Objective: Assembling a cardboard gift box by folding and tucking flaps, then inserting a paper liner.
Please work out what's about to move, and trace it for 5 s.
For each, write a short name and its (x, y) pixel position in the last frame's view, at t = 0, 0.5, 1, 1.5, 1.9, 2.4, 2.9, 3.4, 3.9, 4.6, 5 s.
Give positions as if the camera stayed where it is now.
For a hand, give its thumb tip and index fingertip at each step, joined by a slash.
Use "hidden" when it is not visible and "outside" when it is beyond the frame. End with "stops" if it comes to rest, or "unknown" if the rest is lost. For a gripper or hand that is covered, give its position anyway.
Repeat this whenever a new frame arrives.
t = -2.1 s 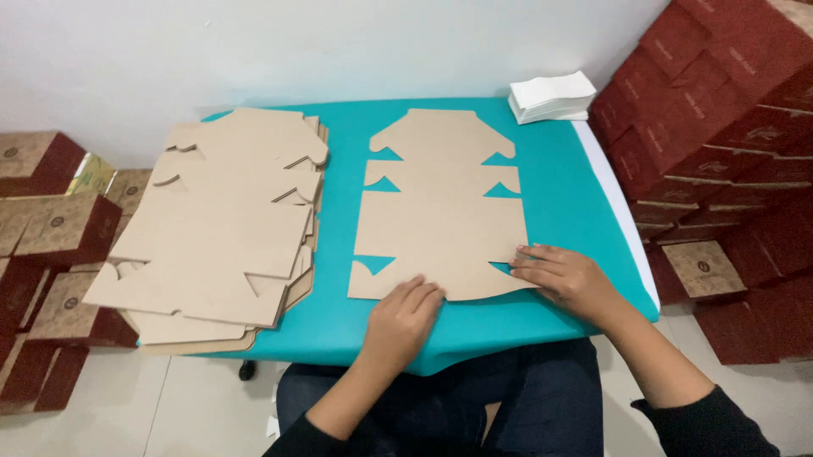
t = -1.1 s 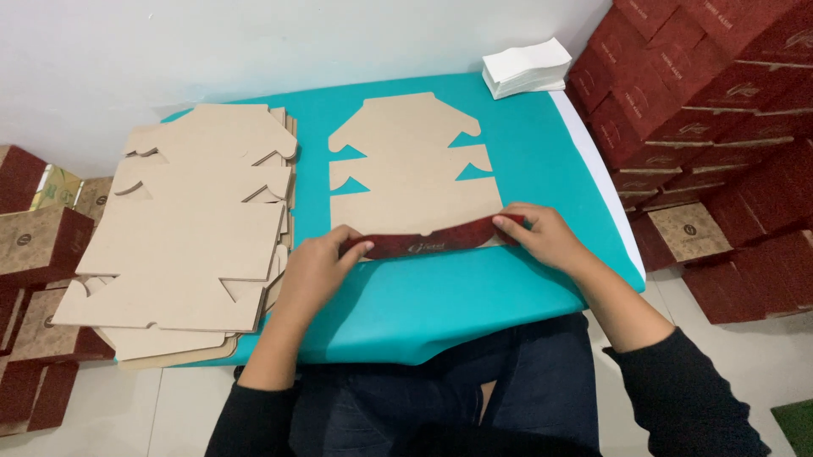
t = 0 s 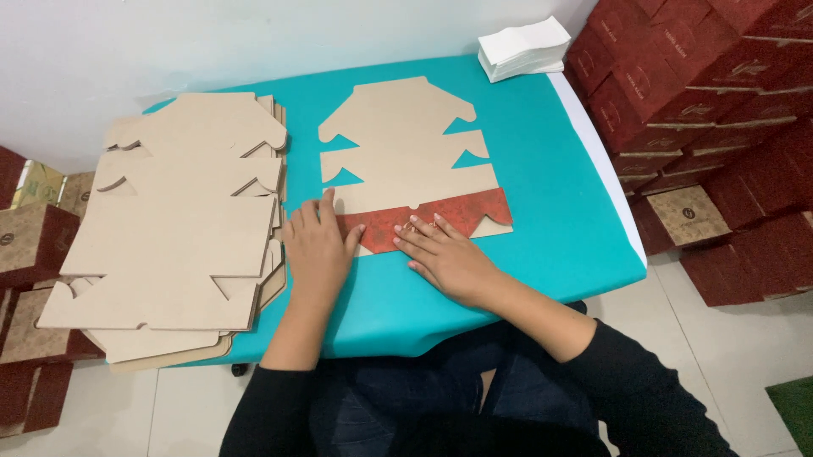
red and tan cardboard box blank: (404, 169) (406, 169) (409, 169) (408, 169) (407, 171) (411, 207) (416, 171) (410, 176) stops
left hand: (362, 229)/(329, 193) (434, 287)/(400, 245) (415, 285)/(380, 250) (395, 271)/(362, 245) (356, 251)/(337, 237) (354, 296)/(337, 283) (355, 184)/(324, 158) (355, 194)/(326, 157) (398, 227)/(394, 205) (396, 227)/(396, 206) (390, 241)/(409, 231)
right hand: (408, 264)/(395, 243) (431, 261)/(419, 237) (466, 258)/(452, 234) (479, 252)/(475, 229) (499, 231)/(502, 211) (504, 251)/(499, 248) (492, 147)/(500, 109) (466, 160)/(483, 131) (450, 189)/(440, 171) (472, 234)/(460, 219) (484, 234)/(468, 220)

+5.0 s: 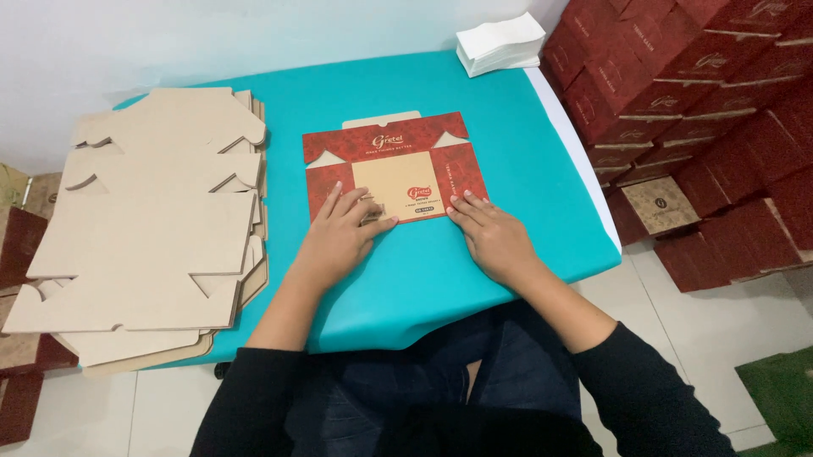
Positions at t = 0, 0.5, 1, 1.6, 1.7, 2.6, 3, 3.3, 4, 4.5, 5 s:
red and tan cardboard box blank: (391, 171) (393, 170) (394, 175) (388, 145) (384, 132) (387, 144) (389, 144) (388, 144) (389, 145) (390, 145) (389, 136)
left hand: (372, 236)/(391, 225) (339, 241)/(331, 234) (339, 235)/(311, 201) (344, 249)/(288, 187) (338, 224)/(307, 187) (342, 198)/(350, 165) (370, 211)/(367, 204) (367, 212)/(362, 196) (350, 213)/(360, 192) (315, 158)/(291, 143) (321, 133)/(317, 123)
right hand: (465, 226)/(449, 213) (466, 226)/(450, 212) (478, 210)/(486, 192) (467, 193)/(465, 185) (468, 173)/(466, 165) (438, 161)/(464, 106) (424, 184)/(409, 170) (387, 221)/(380, 214) (470, 200)/(466, 203) (493, 189)/(484, 181) (495, 183)/(486, 167)

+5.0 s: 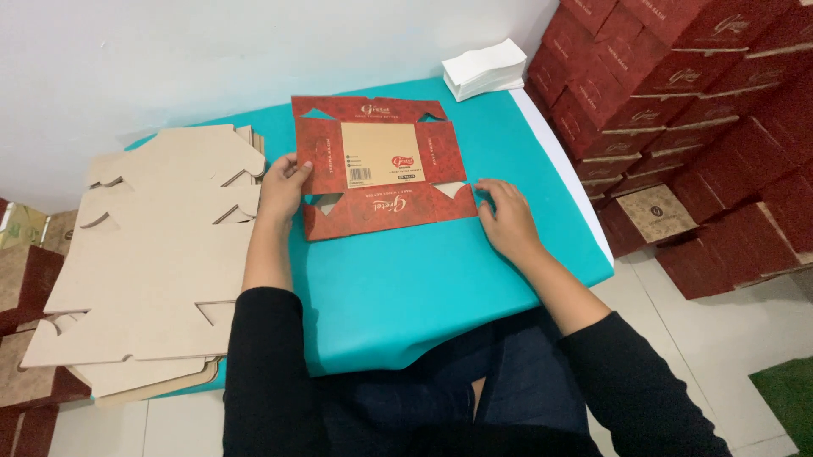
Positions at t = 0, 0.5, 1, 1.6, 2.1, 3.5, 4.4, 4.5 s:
red and tan cardboard box blank: (381, 163) (374, 190) (378, 231) (383, 225) (378, 223) (400, 209) stops
left hand: (316, 163)/(312, 154) (275, 195)/(261, 168) (272, 246)/(272, 238) (282, 238)/(257, 204) (257, 294)/(274, 248) (301, 280)/(310, 269) (304, 261)/(308, 252) (304, 262)/(307, 252)
right hand: (485, 202)/(475, 187) (459, 232)/(437, 222) (393, 295)/(384, 283) (428, 245)/(430, 213) (438, 243)/(439, 214) (344, 273)/(344, 258) (328, 268)/(323, 265) (329, 271)/(321, 268)

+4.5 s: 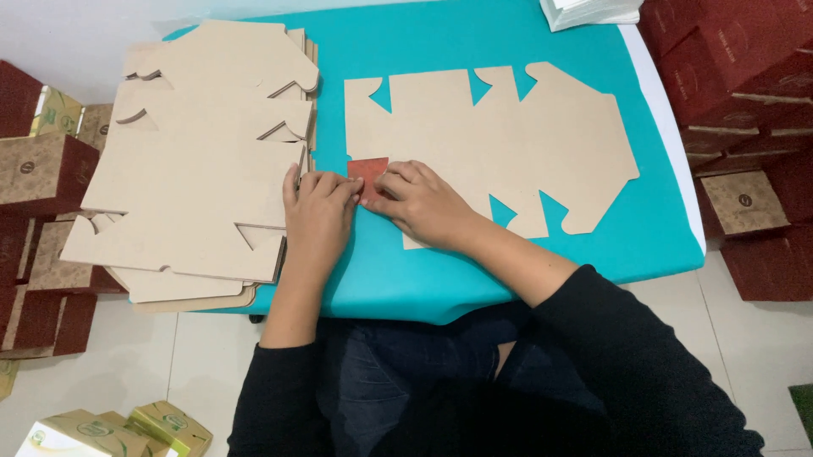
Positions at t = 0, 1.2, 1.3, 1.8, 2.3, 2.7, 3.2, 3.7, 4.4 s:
red and tan cardboard box blank: (473, 152) (474, 151) (476, 151) (477, 146) (478, 133) stops
left hand: (355, 196)/(360, 185) (386, 201)/(383, 183) (389, 200)/(382, 186) (389, 200)/(383, 195) (406, 215)/(415, 193) (412, 219)/(411, 197) (417, 225)/(416, 195) (416, 225)/(411, 200) (416, 225)/(412, 200)
right hand: (383, 209)/(375, 205) (493, 202)/(472, 186) (499, 203)/(474, 186) (489, 203)/(483, 196) (482, 173)/(497, 181) (482, 175)/(504, 186) (466, 198)/(457, 192) (443, 208)/(427, 198) (511, 194)/(497, 190)

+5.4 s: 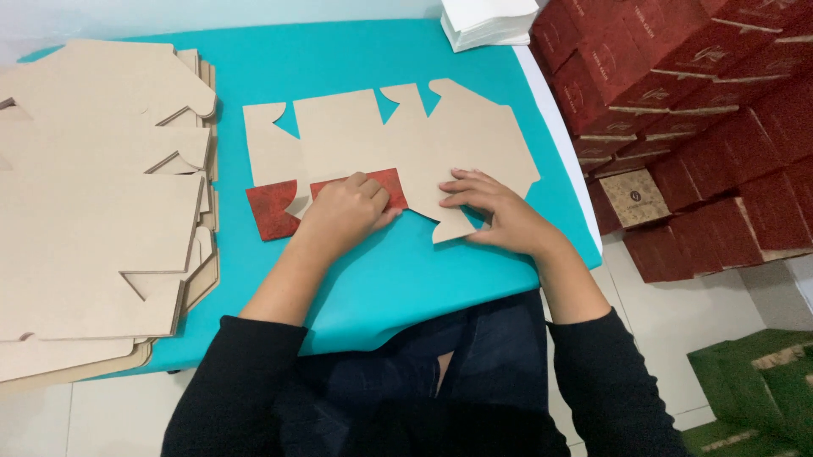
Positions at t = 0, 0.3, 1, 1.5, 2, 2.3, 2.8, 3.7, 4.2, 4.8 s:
left hand: (396, 210)/(380, 202) (394, 213)/(389, 208) (408, 220)/(404, 216) (408, 229)/(405, 216) (408, 227)/(403, 214) (408, 229)/(403, 214) (411, 212)/(411, 201) (436, 201)/(438, 199) (458, 219)/(457, 198) (456, 216)/(456, 198)
right hand: (457, 239)/(442, 205) (446, 188)/(452, 189) (439, 192)/(437, 186) (426, 211)/(425, 210) (443, 199)/(448, 204) (444, 195)/(453, 202) (469, 191)/(461, 201) (511, 196)/(504, 192) (495, 179)/(505, 172) (464, 209)/(464, 198)

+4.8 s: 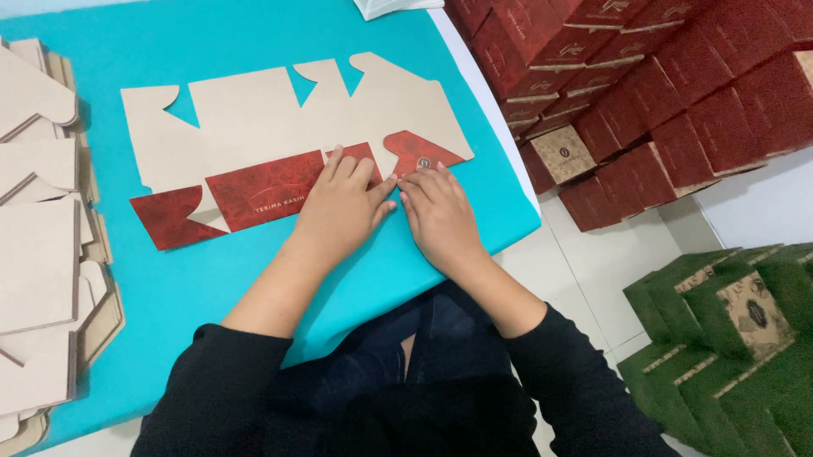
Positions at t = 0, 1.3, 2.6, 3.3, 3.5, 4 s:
red and tan cardboard box blank: (301, 146) (291, 133) (264, 146) stops
left hand: (394, 202)/(392, 183) (357, 205)/(367, 194) (267, 305)/(248, 268) (255, 280)/(246, 272) (254, 277)/(245, 273) (252, 277)/(242, 277)
right hand: (401, 194)/(400, 182) (427, 196)/(427, 163) (333, 278)/(315, 247) (324, 255)/(329, 248) (324, 252)/(323, 244) (302, 282)/(283, 278)

